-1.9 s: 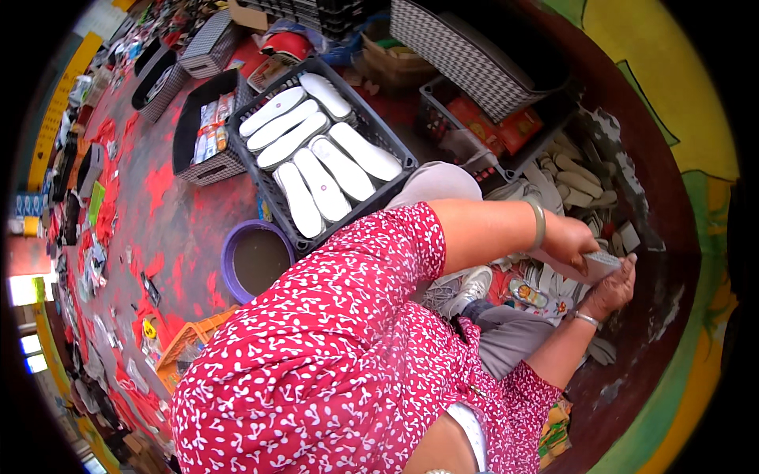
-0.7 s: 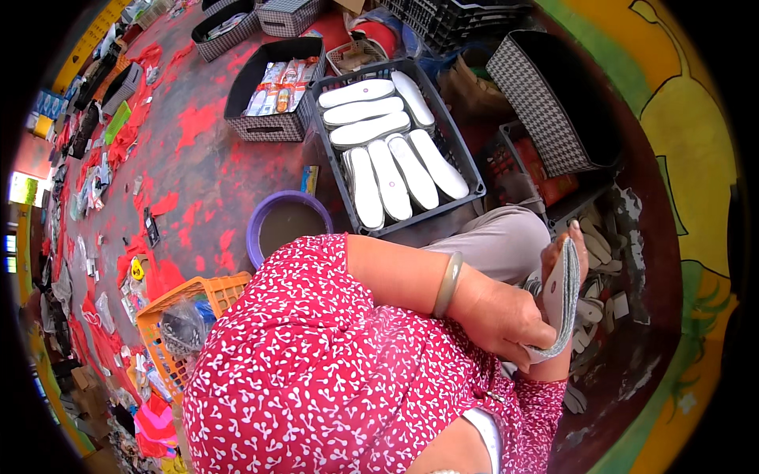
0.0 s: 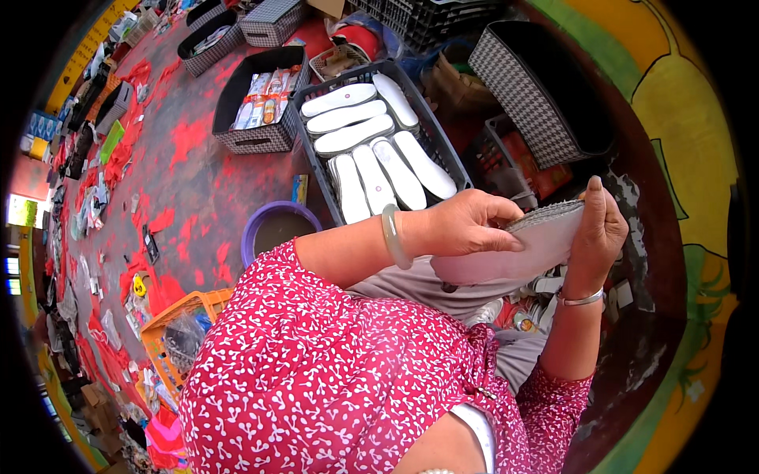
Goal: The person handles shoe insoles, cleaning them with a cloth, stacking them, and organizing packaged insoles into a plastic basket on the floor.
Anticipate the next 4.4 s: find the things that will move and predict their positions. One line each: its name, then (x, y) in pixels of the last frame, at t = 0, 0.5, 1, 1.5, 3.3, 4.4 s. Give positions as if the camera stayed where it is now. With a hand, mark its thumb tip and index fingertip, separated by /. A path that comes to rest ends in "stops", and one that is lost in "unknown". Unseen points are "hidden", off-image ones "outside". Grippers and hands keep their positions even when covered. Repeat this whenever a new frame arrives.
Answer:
stack of white insoles: (522, 245) (496, 164) (508, 145) (448, 139) (400, 93) (398, 94)
left hand: (513, 255)/(524, 234) (472, 146)/(484, 146) (497, 165)/(498, 163) (427, 142)/(430, 135) (391, 96)/(364, 90) (402, 105)/(392, 81)
right hand: (594, 182)/(579, 199) (534, 182)/(516, 172) (503, 204)/(508, 182) (467, 217)/(469, 192) (457, 229)/(456, 213) (454, 227)/(451, 209)

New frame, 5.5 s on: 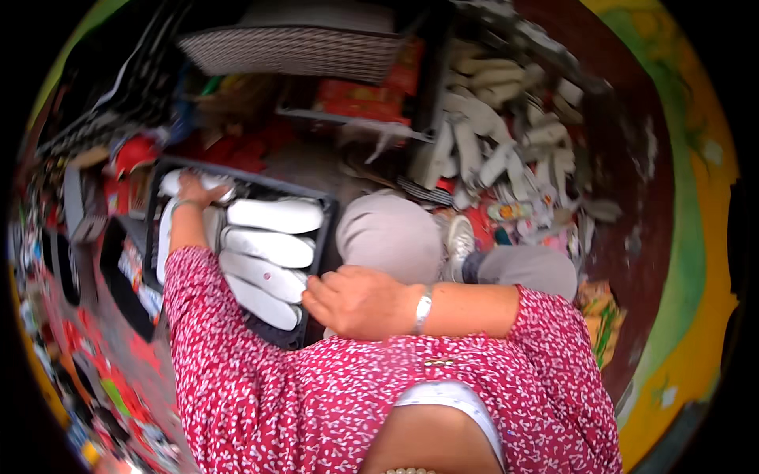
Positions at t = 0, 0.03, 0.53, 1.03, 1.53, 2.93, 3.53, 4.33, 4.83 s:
stack of white insoles: (197, 186) (195, 183) (209, 175) stops
green dotted insoles in clear and red packet: (510, 211) (510, 211) (510, 211) (510, 211) (510, 211) (566, 190) (556, 183) (555, 214) (566, 201)
left hand: (221, 187)/(186, 167) (220, 188)/(185, 169) (210, 169)/(190, 163) (235, 125)/(235, 123) (535, 188)/(529, 199) (556, 193)/(537, 176) (570, 191)/(571, 173) (540, 223)/(536, 217) (559, 209)/(556, 191)
right hand: (329, 312)/(314, 292) (327, 312)/(314, 295) (587, 276)/(590, 263) (495, 319)/(494, 316) (516, 234)/(527, 227) (570, 231)/(569, 226) (576, 230)/(593, 208) (589, 198)/(585, 191) (588, 200)/(583, 190)

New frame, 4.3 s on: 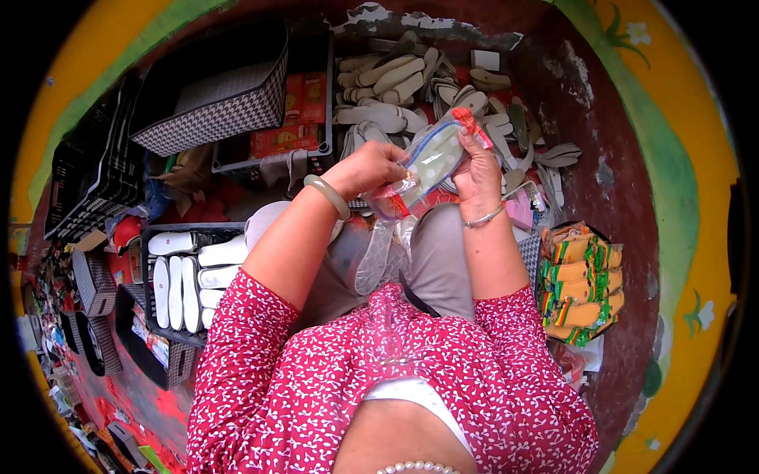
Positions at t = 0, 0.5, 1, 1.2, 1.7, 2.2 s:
green dotted insoles in clear and red packet: (429, 162) (445, 145) (450, 141) (430, 144) (387, 122) (332, 106)
left hand: (413, 179)/(414, 175) (417, 155)/(419, 141) (394, 124)/(398, 116) (404, 182)/(415, 135) (385, 142)/(392, 134) (342, 121)/(346, 107)
right hand: (464, 128)/(461, 125) (482, 133)/(476, 126) (456, 135)/(451, 127) (436, 139)/(432, 129) (521, 177)/(508, 159) (497, 331)/(492, 324)

